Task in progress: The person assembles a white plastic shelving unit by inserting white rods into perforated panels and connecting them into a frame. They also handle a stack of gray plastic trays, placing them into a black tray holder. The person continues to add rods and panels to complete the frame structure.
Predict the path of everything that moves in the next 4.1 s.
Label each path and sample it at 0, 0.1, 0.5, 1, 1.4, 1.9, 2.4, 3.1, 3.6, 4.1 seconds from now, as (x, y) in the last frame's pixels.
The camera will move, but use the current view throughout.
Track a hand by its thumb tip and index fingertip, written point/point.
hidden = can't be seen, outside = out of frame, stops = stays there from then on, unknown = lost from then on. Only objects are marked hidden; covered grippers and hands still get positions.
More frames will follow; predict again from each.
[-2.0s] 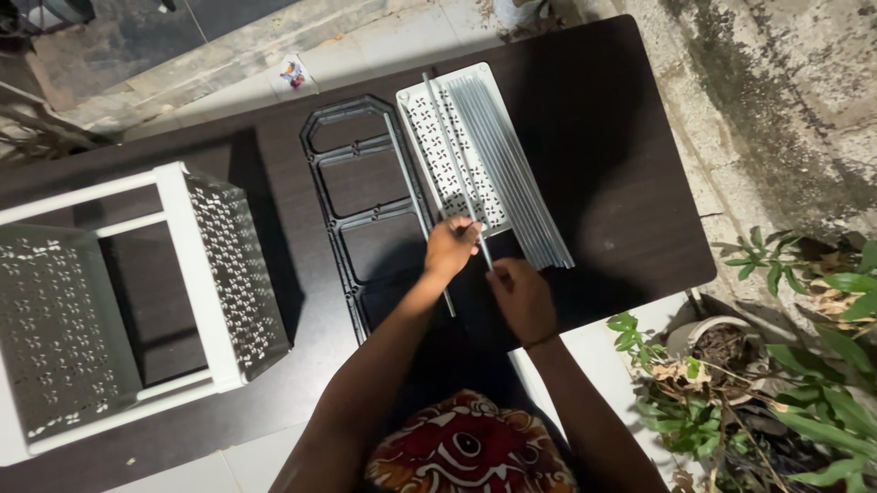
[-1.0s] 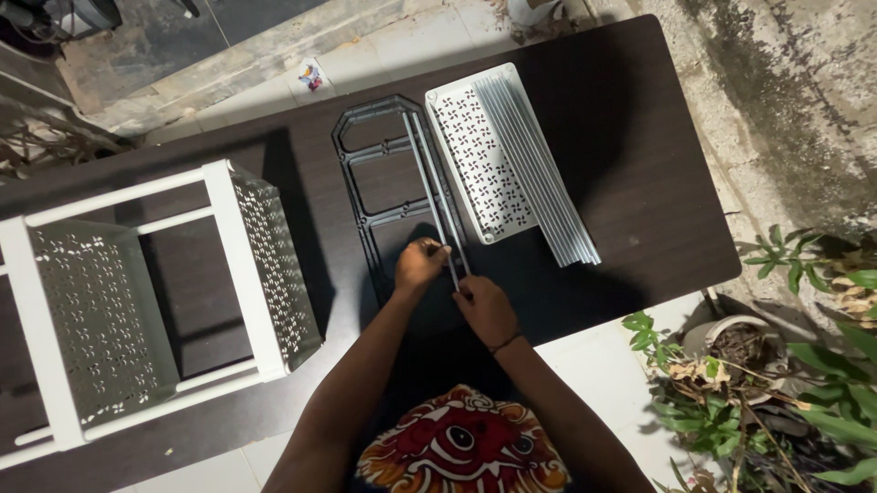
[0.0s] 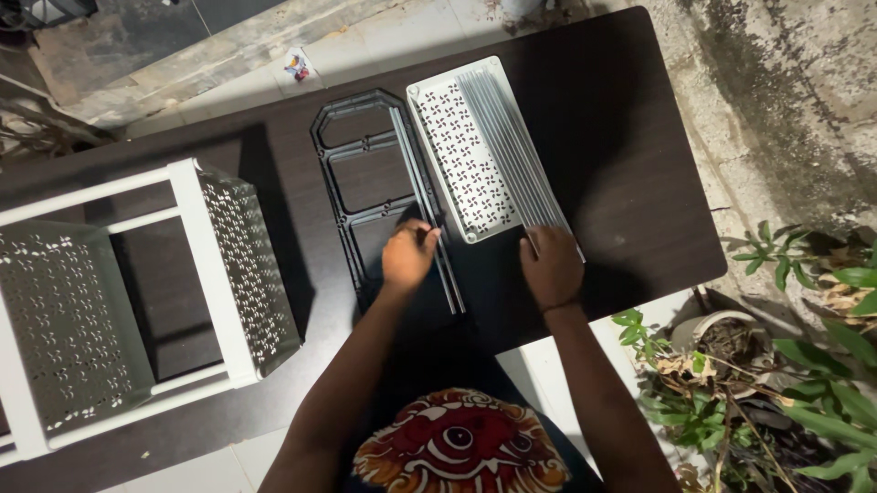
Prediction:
gray metal rod: hidden hidden (503, 174) (491, 181) (433, 198) (409, 216) (416, 214) stops
gray metal rod: hidden hidden hidden hidden hidden hidden hidden hidden (507, 171) (458, 177)
left hand: (437, 230)/(425, 229) (453, 229)/(442, 228) (498, 235)/(492, 233) (506, 226)/(497, 222) (455, 238)/(449, 239) (423, 241)/(411, 233) (427, 242)/(418, 233) (467, 225)/(461, 220) (504, 222)/(500, 222) (476, 217)/(476, 216)
right hand: (524, 240)/(531, 233) (530, 240)/(538, 229) (535, 239)/(542, 233) (512, 274)/(515, 261) (472, 294)/(472, 277) (431, 295)/(435, 282) (438, 293)/(439, 283) (531, 245)/(545, 234) (544, 240)/(550, 238) (498, 281)/(503, 274)

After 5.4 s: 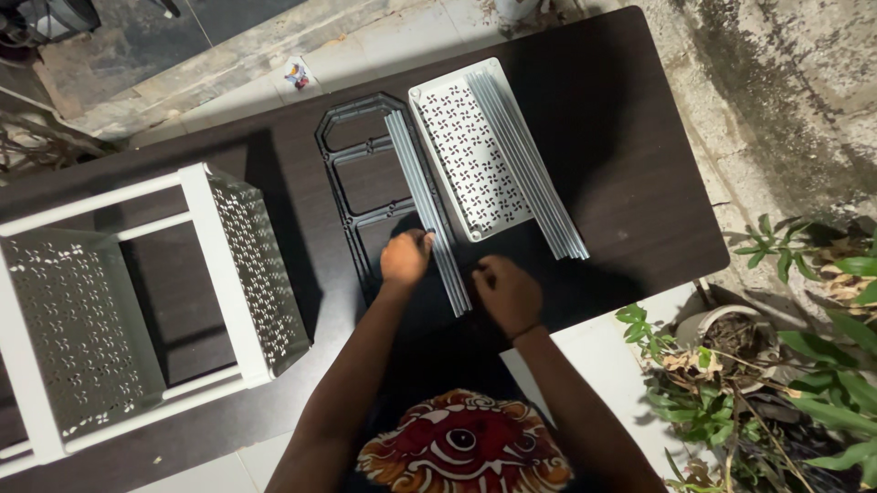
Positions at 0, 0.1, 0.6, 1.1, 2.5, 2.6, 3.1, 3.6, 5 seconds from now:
gray metal rod: hidden hidden hidden (517, 169) (403, 205) (403, 205) (410, 206) stops
left hand: (432, 235)/(425, 237) (434, 234)/(425, 240) (431, 226)/(421, 235) (444, 227)/(437, 229) (416, 241)/(401, 232) (416, 241)/(402, 233) (416, 239)/(411, 233) (418, 235)/(415, 229) (511, 197)/(510, 201)
right hand: (475, 273)/(483, 262) (495, 257)/(504, 248) (543, 241)/(552, 227) (552, 232)/(558, 224) (417, 299)/(424, 289) (418, 300)/(425, 289) (426, 304)/(433, 296) (491, 270)/(496, 264) (544, 254)/(549, 247)

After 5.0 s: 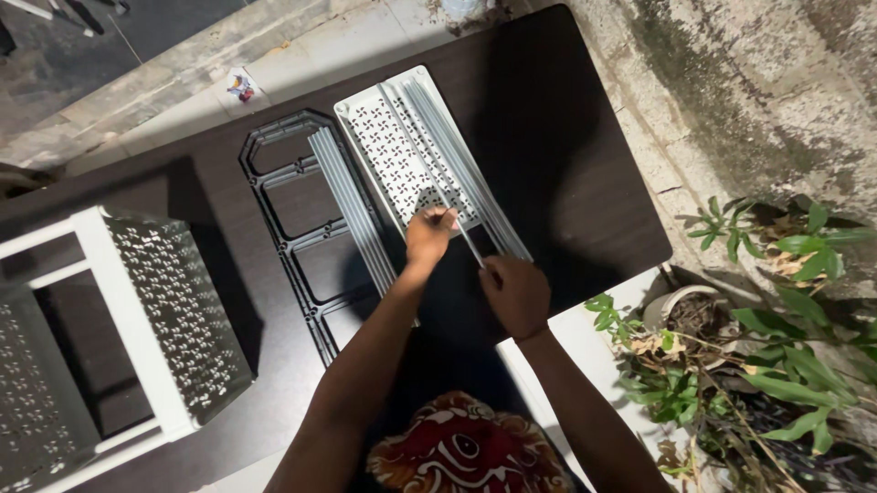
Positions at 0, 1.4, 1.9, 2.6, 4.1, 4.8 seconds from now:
gray metal rod: (432, 178) (351, 233) (349, 234) (349, 234) hidden hidden
gray metal rod: hidden hidden hidden (451, 163) (337, 235) (337, 234)
left hand: (454, 211)/(454, 214) (360, 265)/(357, 270) (354, 263)/(343, 266) (456, 194)/(452, 196) (351, 269)/(352, 275) (353, 267)/(350, 272)
right hand: (481, 272)/(485, 264) (368, 332)/(374, 327) (390, 317)/(400, 312) (484, 242)/(491, 230) (362, 330)/(363, 313) (356, 327)/(359, 313)

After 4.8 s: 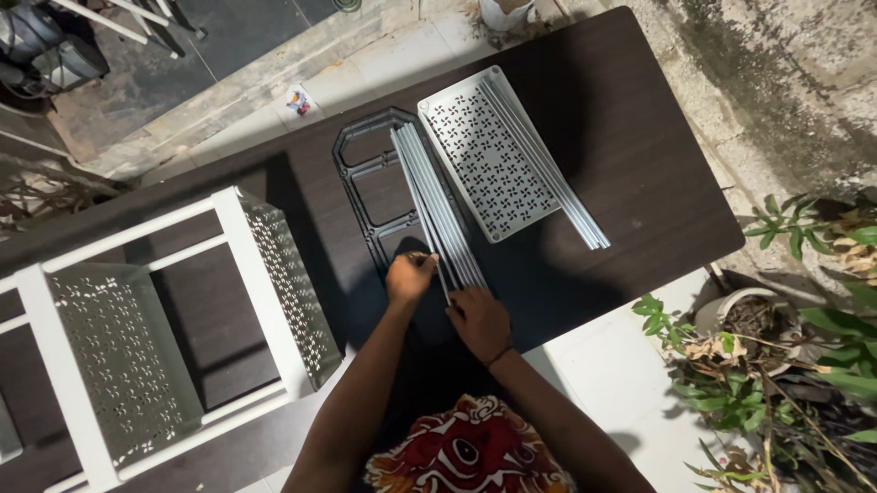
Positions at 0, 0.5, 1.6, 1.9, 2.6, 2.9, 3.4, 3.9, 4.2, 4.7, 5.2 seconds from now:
gray metal rod: hidden hidden (531, 150) (532, 155) (492, 165) (441, 201) (402, 230) stops
left hand: (436, 256)/(430, 262) (437, 253)/(428, 258) (553, 202)/(543, 202) (555, 188)/(547, 195) (514, 221)/(510, 227) (454, 253)/(451, 256) (419, 272)/(416, 272) (423, 270)/(418, 274) stops
right hand: (448, 310)/(452, 297) (455, 305)/(455, 293) (583, 232)/(591, 218) (589, 226)/(594, 215) (539, 270)/(542, 260) (476, 304)/(476, 289) (434, 323)/(437, 310) (437, 321)/(439, 308) (438, 325)/(442, 308) stops

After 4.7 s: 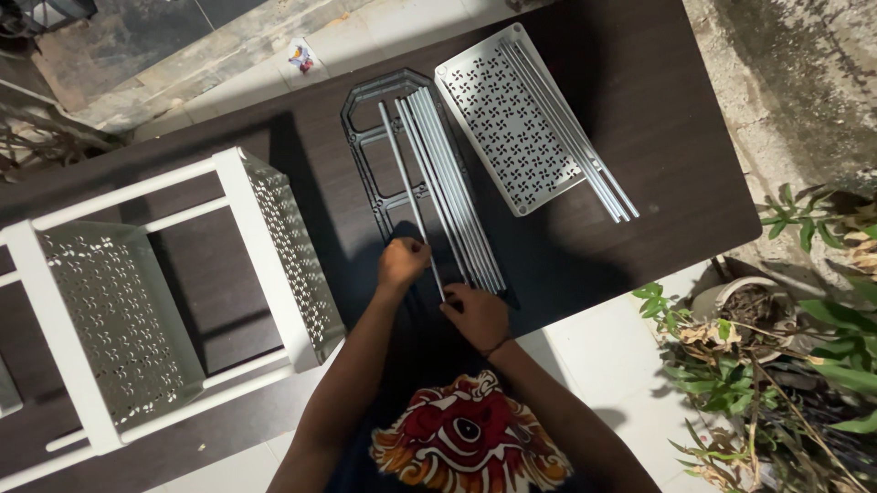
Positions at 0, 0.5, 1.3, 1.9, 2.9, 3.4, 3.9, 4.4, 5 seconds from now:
gray metal rod: hidden hidden hidden hidden (550, 132) (542, 126) (518, 126) (428, 186) (410, 194)
left hand: (428, 247)/(424, 254) (431, 241)/(422, 250) (422, 242)/(418, 243) (429, 244)/(425, 243) (561, 189)/(554, 188) (558, 154)/(546, 163) (540, 172)/(536, 175) (444, 226)/(440, 230) (414, 236)/(407, 243)
right hand: (441, 306)/(446, 289) (445, 307)/(451, 286) (485, 282)/(491, 257) (490, 284)/(496, 254) (605, 208)/(612, 199) (610, 200)/(620, 191) (597, 220)/(599, 216) (483, 289)/(483, 279) (432, 298)/(432, 288)

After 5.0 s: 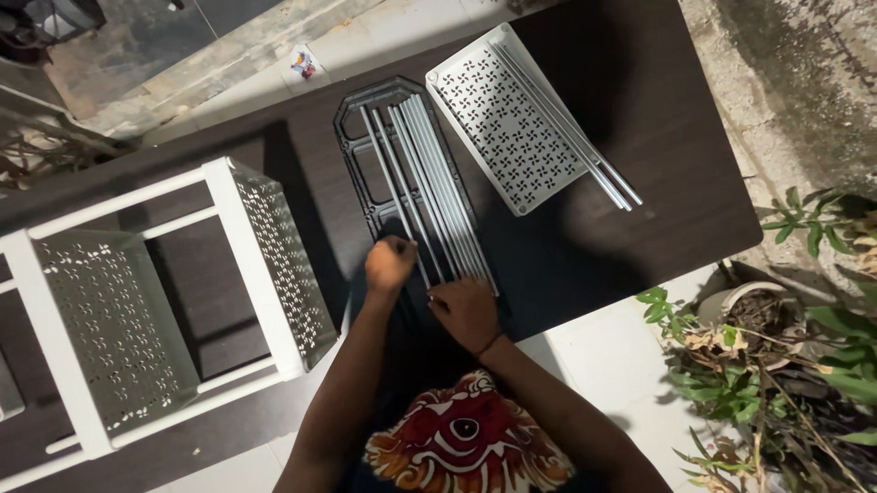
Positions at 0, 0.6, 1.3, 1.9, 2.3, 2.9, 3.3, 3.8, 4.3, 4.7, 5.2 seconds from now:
gray metal rod: hidden hidden (550, 116) (550, 116) (543, 108) (504, 138) (411, 197) (401, 212) (403, 209) stops
left hand: (415, 242)/(407, 249) (420, 246)/(413, 245) (454, 207)/(445, 207) (545, 139)/(535, 147) (544, 144)/(538, 150) (515, 186)/(516, 186) (426, 238)/(426, 241) (403, 241)/(397, 244) (405, 235)/(398, 239) (407, 233)/(399, 241) (483, 203)/(477, 202)
right hand: (430, 306)/(431, 296) (434, 302)/(435, 294) (526, 241)/(529, 234) (593, 192)/(601, 179) (596, 189)/(598, 179) (566, 230)/(566, 224) (458, 296)/(459, 285) (415, 304)/(417, 295) (437, 285)/(431, 268) (439, 285)/(433, 271) (544, 226)/(553, 215)

